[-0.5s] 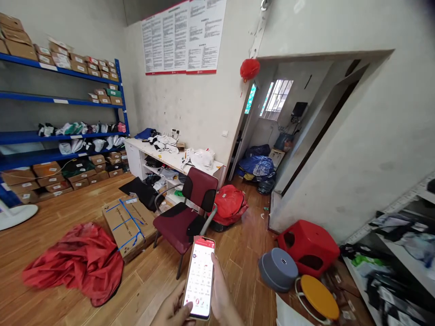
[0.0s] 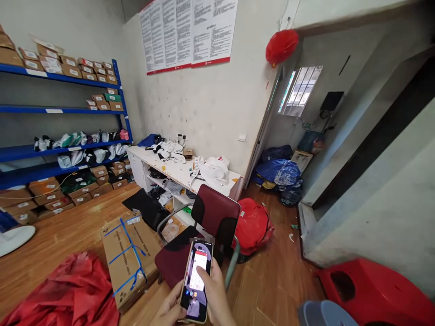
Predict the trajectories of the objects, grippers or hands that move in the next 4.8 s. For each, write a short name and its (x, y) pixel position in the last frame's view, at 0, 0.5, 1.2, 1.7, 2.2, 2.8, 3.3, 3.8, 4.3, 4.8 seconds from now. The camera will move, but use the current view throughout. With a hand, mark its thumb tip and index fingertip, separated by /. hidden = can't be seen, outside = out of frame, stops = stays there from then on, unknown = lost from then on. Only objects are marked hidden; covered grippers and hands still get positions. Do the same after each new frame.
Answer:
smartphone: (197, 280) (189, 218) (190, 195) (193, 191) (195, 192) (196, 193) (200, 194) (215, 219) (241, 308) (216, 320)
left hand: (182, 313)/(189, 281) (179, 226)/(187, 221) (183, 197)/(191, 199) (182, 195)/(196, 191) (184, 195)/(197, 192) (185, 195)/(198, 193) (190, 193)/(203, 190) (201, 214)/(217, 211) unknown
right hand: (197, 267)/(199, 258) (191, 208)/(192, 207) (197, 185)/(197, 190) (203, 184)/(200, 188) (204, 184)/(203, 190) (206, 186)/(206, 191) (204, 188)/(209, 193) (226, 213)/(228, 216) (272, 306)/(265, 309) outside/(232, 325)

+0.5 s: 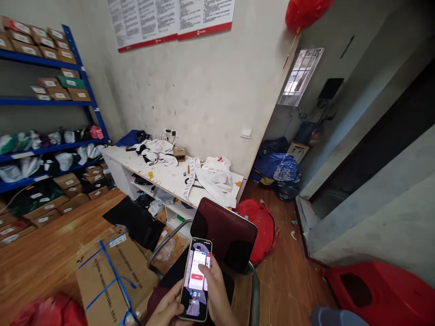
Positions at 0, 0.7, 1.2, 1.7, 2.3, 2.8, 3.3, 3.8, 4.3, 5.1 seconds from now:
smartphone: (197, 279) (192, 223) (196, 218) (198, 219) (200, 220) (209, 228) (249, 298) outside outside hidden
left hand: (182, 304)/(193, 277) (181, 228)/(193, 227) (181, 226)/(199, 215) (184, 225)/(201, 216) (184, 228)/(202, 215) (193, 231)/(212, 220) (223, 288)/(245, 271) unknown
right hand: (199, 263)/(200, 252) (202, 210)/(201, 214) (209, 207)/(204, 211) (211, 207)/(209, 211) (214, 210)/(212, 213) (215, 219)/(220, 221) (270, 289)/(266, 280) outside unknown

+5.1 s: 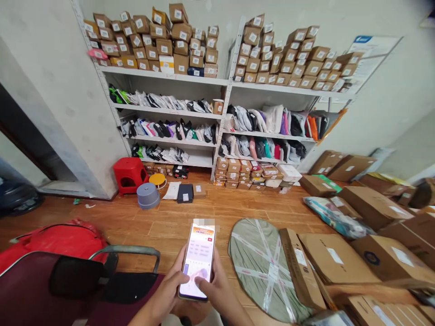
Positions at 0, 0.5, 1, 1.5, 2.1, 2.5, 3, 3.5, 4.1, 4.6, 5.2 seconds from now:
smartphone: (198, 261) (218, 261) (222, 256) (227, 255) (229, 260) (228, 264) (230, 266) (231, 269) (231, 271) (227, 271) (227, 269)
left hand: (186, 274)/(188, 239) (203, 292)/(204, 243) (211, 280)/(210, 237) (215, 279)/(212, 235) (219, 281)/(211, 239) (214, 284)/(209, 242) (217, 289)/(212, 244) (219, 294)/(214, 248) (220, 313)/(209, 250) (215, 303)/(208, 249) (220, 301)/(205, 248)
right hand: (196, 277)/(202, 243) (232, 240)/(221, 249) (236, 245)/(222, 246) (241, 246)/(227, 246) (241, 269)/(231, 249) (239, 275)/(231, 252) (245, 259)/(232, 264) (244, 248)/(231, 249) (243, 254)/(229, 250) (234, 289)/(228, 256) (235, 278)/(226, 253)

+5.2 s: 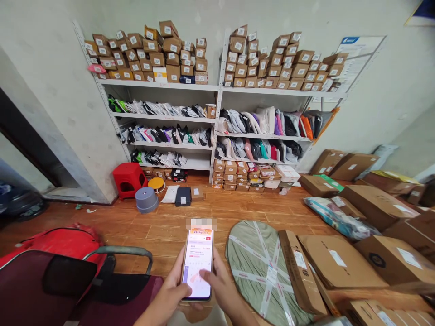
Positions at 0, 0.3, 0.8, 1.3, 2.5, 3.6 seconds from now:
left hand: (188, 291)/(184, 244) (187, 295)/(186, 246) (188, 285)/(184, 244) (190, 278)/(187, 242) (185, 297)/(186, 246) (183, 296)/(181, 247)
right hand: (199, 268)/(198, 247) (211, 240)/(201, 249) (212, 247)/(201, 255) (206, 240)/(202, 238) (203, 250)/(200, 238) (200, 254)/(195, 248)

